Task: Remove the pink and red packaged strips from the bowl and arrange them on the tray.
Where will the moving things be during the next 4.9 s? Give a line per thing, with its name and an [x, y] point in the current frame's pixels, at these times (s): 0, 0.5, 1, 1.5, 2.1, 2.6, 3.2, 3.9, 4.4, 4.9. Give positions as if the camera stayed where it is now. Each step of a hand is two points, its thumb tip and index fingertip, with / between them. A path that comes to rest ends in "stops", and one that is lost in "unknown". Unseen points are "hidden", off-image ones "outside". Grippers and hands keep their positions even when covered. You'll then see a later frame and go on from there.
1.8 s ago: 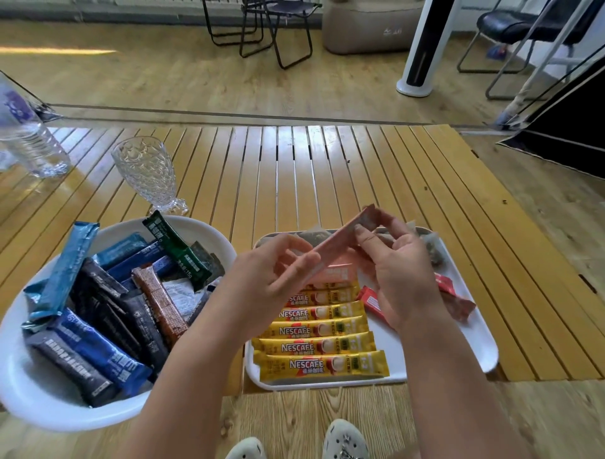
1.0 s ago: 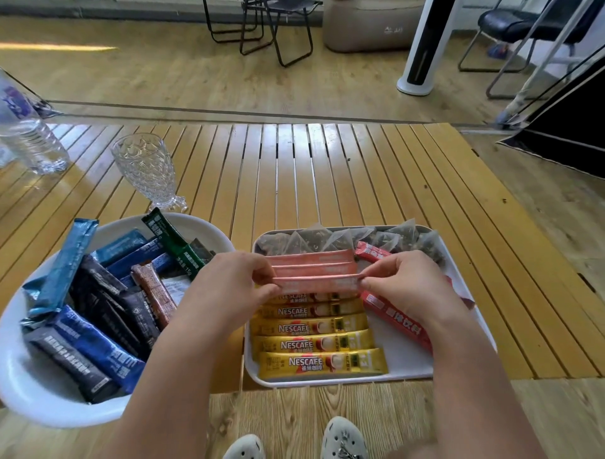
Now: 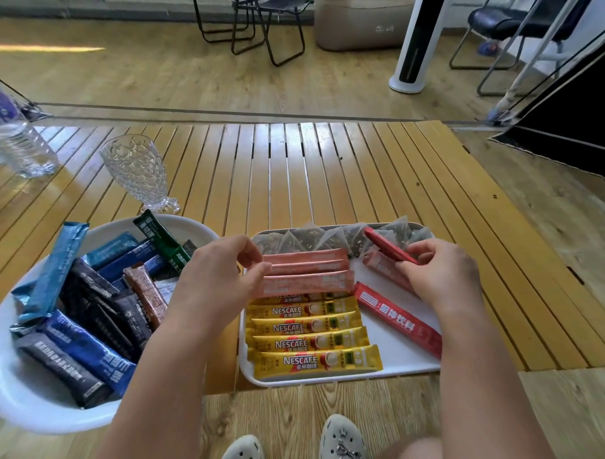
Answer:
pink stick packet: [388, 268] [390, 272] [309, 261] [305, 259] [310, 296] stops
red stick packet: [399, 319] [399, 319] [399, 319] [399, 319] [394, 322] [355, 246] [297, 249] [298, 259] stops
red stick packet: [395, 249] [400, 243] [419, 278] [419, 278] [419, 278] [419, 278] [419, 278] [419, 278] [385, 263] [324, 247]
left hand: [271, 262]/[263, 259] [273, 262]/[265, 259] [302, 253]/[299, 239] [296, 271]/[293, 269] [281, 286]/[279, 279] [298, 243]/[300, 251] [270, 234]/[269, 218] [271, 250]/[263, 231] [258, 240]/[256, 223] [306, 230]/[306, 227]
right hand: [396, 260]/[404, 249] [393, 281]/[397, 261] [311, 288]/[318, 259] [336, 237]/[327, 242] [363, 307]/[376, 294] [383, 228]/[382, 221] [351, 233]/[345, 224] [353, 240]/[351, 234] [392, 271]/[393, 257] [336, 245]/[335, 233]

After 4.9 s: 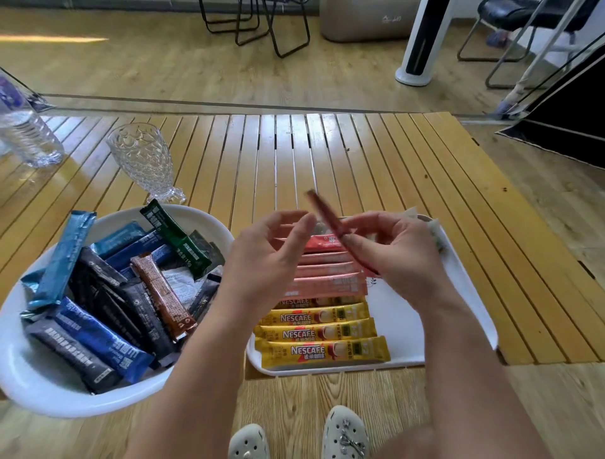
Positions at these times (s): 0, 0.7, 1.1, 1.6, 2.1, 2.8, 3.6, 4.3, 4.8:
red stick packet: [340, 232] [346, 284] [355, 255] [342, 254] [312, 247] [306, 227] [304, 228] [312, 248] [308, 255]
left hand: [316, 219]/[315, 216] [304, 232]/[298, 230] [311, 282]/[300, 271] [304, 234]/[297, 208] [265, 224]/[276, 235] [288, 246]/[300, 240] [306, 244]/[304, 242] [273, 238]/[272, 234] [250, 239]/[255, 232]
right hand: [345, 236]/[343, 224] [326, 260]/[344, 241] [344, 240]/[353, 227] [333, 237]/[323, 217] [345, 247]/[336, 240] [326, 211]/[323, 187] [324, 210]/[321, 187] [354, 228]/[346, 235] [354, 228]/[361, 226]

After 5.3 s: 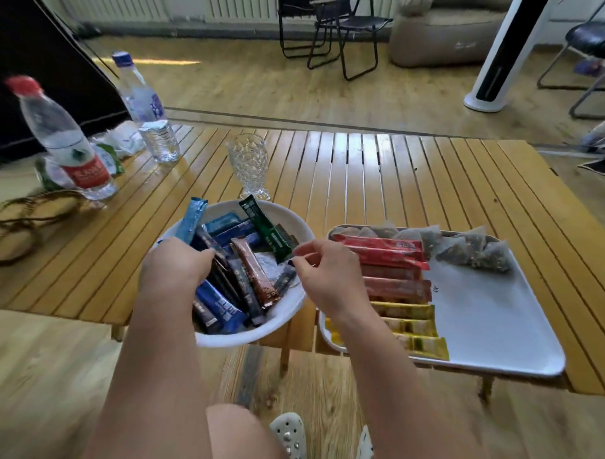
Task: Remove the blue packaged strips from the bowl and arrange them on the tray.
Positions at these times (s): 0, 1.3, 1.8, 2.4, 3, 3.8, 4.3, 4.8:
light blue stick packet: [220, 224] [220, 224] [230, 225] [241, 225] [238, 227] [363, 212] [372, 240] [326, 269]
light blue stick packet: [190, 221] [190, 221] [223, 221] [202, 218] [204, 225] [331, 209] [365, 222] [311, 267]
light blue stick packet: hidden hidden hidden hidden hidden [350, 219] [372, 239] [328, 270]
left hand: [212, 250]/[195, 263] [202, 241]/[191, 251] [235, 230]/[207, 225] [217, 235]/[198, 228] [222, 244]/[212, 240] [331, 244]/[329, 218] [291, 198]/[330, 195] [238, 261]/[225, 267]
right hand: [296, 254]/[293, 249] [257, 253]/[252, 242] [260, 253]/[254, 244] [261, 259]/[255, 249] [258, 261]/[252, 254] [321, 201]/[326, 205] [347, 207]/[344, 216] [293, 248]/[287, 257]

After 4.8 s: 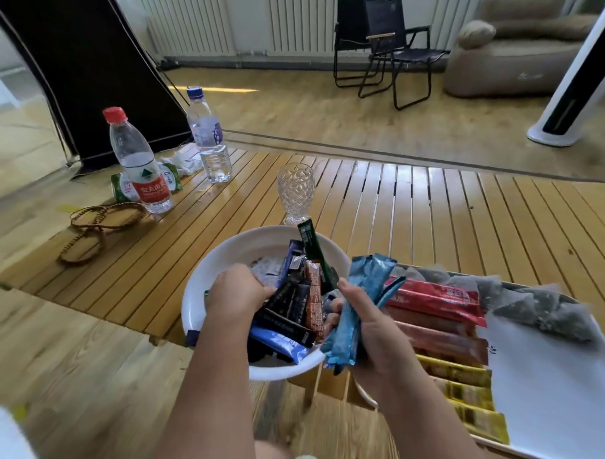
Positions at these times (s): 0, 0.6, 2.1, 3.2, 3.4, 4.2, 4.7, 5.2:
dark blue stick packet: [289, 262] [282, 248] [301, 237] [524, 311] [530, 314] [489, 317] [469, 279] [469, 279]
dark blue stick packet: [276, 343] [276, 343] [465, 276] hidden hidden hidden [527, 332] [539, 306]
light blue stick packet: [364, 308] [370, 308] [530, 278] hidden hidden hidden [604, 351] [604, 351]
light blue stick packet: [353, 312] [347, 299] [514, 291] [588, 365] outside stops
light blue stick packet: [369, 314] [370, 325] [525, 285] hidden hidden hidden hidden hidden
white rectangular tray: [492, 358] [492, 358] [492, 358] [492, 358] [492, 358] [492, 358] [493, 363] [479, 335]
left hand: [274, 288]/[261, 292] [282, 257]/[278, 264] [290, 215]/[295, 221] [445, 291]/[435, 300] [422, 268]/[422, 280] [405, 310]/[397, 289] [464, 397]/[453, 365] [491, 396]/[487, 396]
right hand: [334, 286]/[325, 293] [351, 281]/[342, 275] [462, 255]/[470, 241] [498, 290]/[476, 305] [491, 319]/[482, 303] [464, 317]/[474, 309] [532, 340]/[554, 330] [539, 314]/[543, 307]

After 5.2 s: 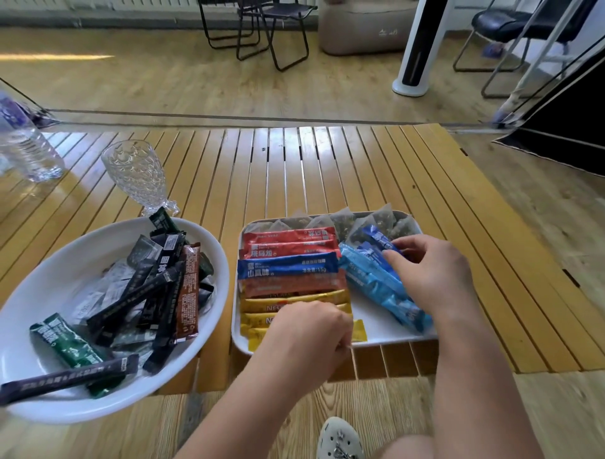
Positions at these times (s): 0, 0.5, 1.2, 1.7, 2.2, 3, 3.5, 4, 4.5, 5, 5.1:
dark blue stick packet: [383, 242] [283, 257] [285, 275] stops
dark blue stick packet: [441, 311] [441, 311] [373, 250] [327, 230] [283, 251] [284, 258] stops
light blue stick packet: [383, 282] [383, 282] [383, 282] [383, 282] [379, 264] [376, 249] [373, 249] [322, 235] [256, 259] [295, 260] [294, 267]
light blue stick packet: [380, 290] [380, 290] [380, 290] [380, 290] [376, 270] [373, 253] [363, 254] [326, 248] [239, 273] [288, 282] [286, 290]
light blue stick packet: hidden hidden hidden hidden hidden hidden [377, 256] [367, 262] [287, 282] [312, 288] [312, 297]
white rectangular tray: [345, 281] [336, 265] stops
left hand: [352, 335]/[351, 335] [265, 267]/[258, 264] [283, 261]/[277, 261] [263, 242]/[259, 232] [256, 247]/[254, 233] [264, 254]/[259, 238] [213, 254]/[207, 254] [254, 219]/[252, 207] [241, 224]/[243, 236] [276, 252]/[279, 252] [290, 271]/[291, 267]
right hand: [383, 250]/[388, 242] [287, 265]/[287, 242] [391, 262]/[389, 258] [359, 232]/[353, 222] [329, 240]/[331, 221] [392, 270]/[391, 247] [377, 273]/[392, 246] [342, 256]/[337, 236] [306, 257]/[298, 250] [329, 231]/[333, 243] [323, 237]/[328, 250]

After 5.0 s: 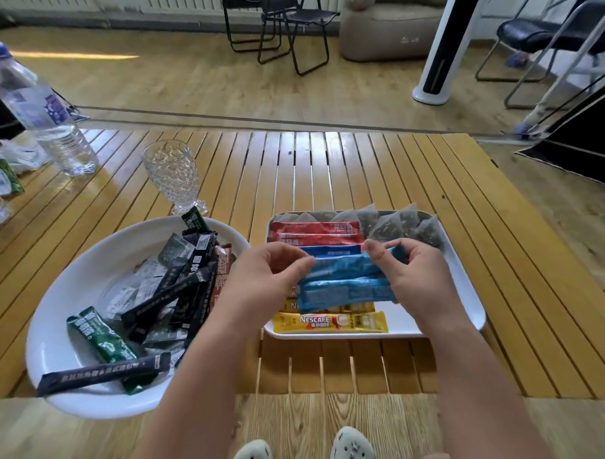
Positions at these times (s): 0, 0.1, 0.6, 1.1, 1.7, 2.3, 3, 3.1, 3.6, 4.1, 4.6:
light blue stick packet: [345, 268] [344, 275] [322, 256] [332, 274] [322, 303] stops
light blue stick packet: [346, 292] [346, 299] [343, 323] [380, 339] [365, 323] [345, 289] [308, 247] [305, 243] [327, 286] [325, 317] [323, 322]
light blue stick packet: [347, 296] [348, 305] [349, 332] [383, 345] [372, 343] [335, 317] [334, 352] [347, 360] [362, 338] [367, 336] [344, 280]
left hand: [313, 257]/[314, 258] [327, 278]/[326, 273] [326, 255]/[326, 245] [315, 263]/[317, 268] [298, 287]/[285, 277] [351, 297]/[351, 284] [286, 213]/[328, 216] [283, 212]/[323, 202] [292, 254]/[294, 243] [302, 312]/[296, 302] [309, 271]/[306, 268]
right hand: [368, 239]/[370, 251] [363, 245]/[365, 258] [352, 263]/[344, 241] [372, 276]/[373, 285] [376, 253]/[382, 287] [394, 220]/[370, 269] [327, 252]/[315, 282] [336, 250]/[323, 287] [361, 288]/[361, 295] [367, 290]/[373, 296] [366, 266]/[364, 258]

